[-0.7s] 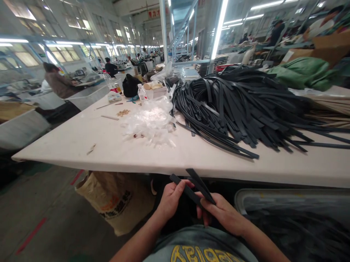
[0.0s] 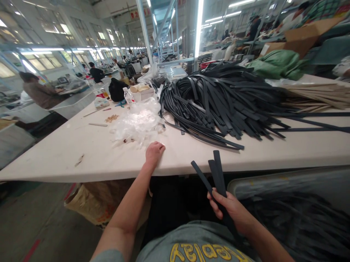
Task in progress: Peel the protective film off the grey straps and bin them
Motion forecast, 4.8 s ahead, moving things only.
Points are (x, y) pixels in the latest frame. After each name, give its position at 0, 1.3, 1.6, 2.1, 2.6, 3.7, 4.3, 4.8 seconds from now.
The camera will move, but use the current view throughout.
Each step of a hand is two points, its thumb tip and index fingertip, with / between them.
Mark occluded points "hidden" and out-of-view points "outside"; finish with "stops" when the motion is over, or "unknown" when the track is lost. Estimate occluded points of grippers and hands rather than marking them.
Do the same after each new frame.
dark grey strap: (205, 180) (162, 158) (172, 154) (207, 199) (213, 195) (213, 177) (224, 205) (165, 203)
dark grey strap: (217, 182) (171, 152) (181, 150) (225, 199) (228, 199) (237, 195) (259, 226) (193, 205)
dark grey strap: (220, 178) (171, 147) (182, 145) (228, 194) (230, 199) (241, 195) (265, 225) (194, 203)
clear plastic film sleeve: (161, 146) (174, 179) (174, 174) (180, 168) (182, 165) (200, 158) (193, 167) (114, 189)
left hand: (164, 147)/(164, 149) (174, 183)/(179, 185) (183, 187)/(183, 189) (188, 176)/(187, 178) (192, 176)/(192, 176) (224, 190)/(227, 194) (220, 193)/(220, 194) (151, 198)/(150, 195)
right hand: (210, 189)/(208, 198) (170, 166)/(169, 169) (178, 163)/(175, 166) (221, 211)/(226, 229) (227, 209)/(228, 224) (235, 209)/(230, 221) (248, 232)/(253, 257) (195, 219)/(202, 233)

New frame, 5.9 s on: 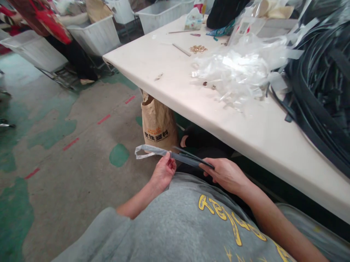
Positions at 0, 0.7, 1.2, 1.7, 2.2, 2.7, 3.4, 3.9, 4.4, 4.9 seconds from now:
dark grey strap: (183, 159) (206, 158) (209, 152) (220, 160) (225, 164) (228, 162) (229, 194) (311, 252) outside outside
dark grey strap: (194, 158) (222, 159) (213, 156) (227, 160) (231, 163) (227, 190) outside outside hidden hidden
dark grey strap: (196, 157) (223, 158) (214, 156) (228, 160) (232, 163) (231, 186) outside outside hidden hidden
clear plastic film sleeve: (150, 151) (189, 144) (200, 144) (211, 150) (218, 155) (225, 158) (235, 202) (311, 252) outside outside
left hand: (167, 153)/(166, 154) (200, 151)/(198, 151) (209, 153)/(208, 151) (216, 154)/(213, 153) (225, 161)/(222, 162) (226, 162)/(228, 167) (226, 138)/(225, 135) (304, 217)/(295, 212) outside/(304, 257) (261, 186)/(253, 176)
right hand: (200, 165)/(205, 175) (219, 165)/(224, 178) (223, 165)/(227, 177) (228, 167)/(230, 180) (233, 169)/(233, 183) (246, 182)/(234, 176) outside outside unknown

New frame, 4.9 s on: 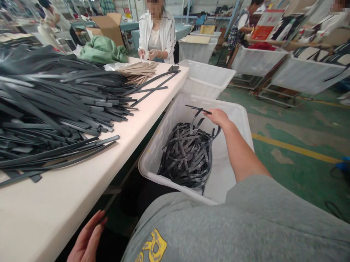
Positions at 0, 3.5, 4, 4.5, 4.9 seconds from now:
dark grey strap: (200, 110) (185, 136) (134, 180) (97, 234) (108, 203)
dark grey strap: (200, 109) (185, 135) (130, 176) (104, 208) (111, 188)
right hand: (204, 114)/(205, 115) (184, 139)/(184, 141) (133, 188)/(137, 196) (103, 232)/(116, 236) (108, 208)/(120, 214)

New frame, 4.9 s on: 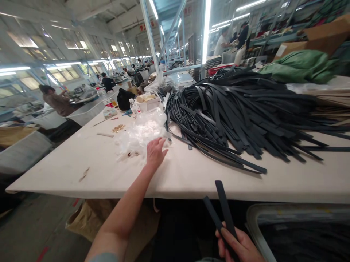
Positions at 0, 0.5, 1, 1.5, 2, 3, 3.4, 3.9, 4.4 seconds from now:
dark grey strap: (215, 217) (231, 213) (187, 189) (186, 187) (222, 223) (222, 211) (226, 233) (231, 242) (222, 234)
dark grey strap: (226, 210) (242, 206) (193, 175) (190, 178) (236, 228) (226, 211) (254, 258) outside outside
clear plastic film sleeve: hidden (175, 149) (193, 221) (195, 207) (195, 173) (203, 175) (196, 174) (198, 191) (203, 193)
left hand: (167, 150)/(167, 142) (173, 146)/(179, 144) (191, 216)/(200, 218) (199, 226)/(203, 225) (195, 182)/(195, 186) (213, 196)/(212, 200) (211, 205)/(210, 205) (231, 239)/(233, 238) outside
right hand: (220, 226)/(215, 238) (232, 215)/(222, 227) (193, 193)/(195, 205) (193, 196)/(188, 200) (234, 233)/(236, 256) (228, 220)/(227, 236) outside outside outside

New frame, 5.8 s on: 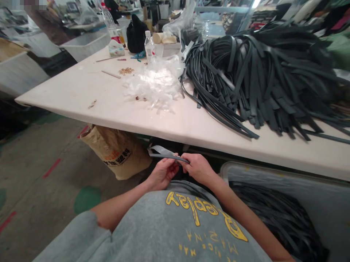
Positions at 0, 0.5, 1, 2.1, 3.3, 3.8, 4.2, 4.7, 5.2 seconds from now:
dark grey strap: (171, 154) (178, 161) (167, 153) (182, 162) outside hidden hidden hidden hidden
dark grey strap: (174, 157) (188, 191) (170, 167) (229, 119) outside outside (242, 161) (248, 167) (243, 165)
clear plastic film sleeve: (160, 151) (166, 152) (162, 150) (182, 162) outside hidden hidden hidden hidden
left hand: (173, 156)/(173, 154) (162, 149)/(164, 147) (172, 159)/(174, 157) (177, 162)/(181, 161) (207, 167)/(207, 159) (202, 163)/(203, 160) unknown
right hand: (181, 162)/(185, 171) (195, 175)/(189, 166) (178, 163)/(172, 162) (221, 129)/(210, 128) outside outside/(317, 189) (236, 161)/(221, 158) (240, 167)/(223, 169) (235, 166)/(220, 168)

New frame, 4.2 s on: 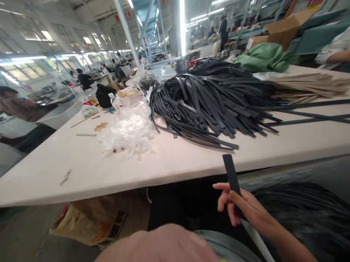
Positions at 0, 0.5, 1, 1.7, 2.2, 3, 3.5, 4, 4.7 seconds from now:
dark grey strap: (234, 183) (243, 186) (237, 186) (189, 169) (171, 140) (129, 218) (153, 223) (156, 215) (155, 210)
clear plastic film sleeve: hidden hidden (138, 134) (170, 187) (152, 179) (120, 220) outside (133, 212) (138, 210)
right hand: (227, 188)/(215, 186) (236, 192)/(223, 198) (231, 192)/(219, 198) (177, 178)/(178, 184) (157, 154)/(162, 153) (134, 232)/(138, 240) (157, 235)/(171, 253) (163, 229)/(175, 245) (161, 215)/(154, 205)

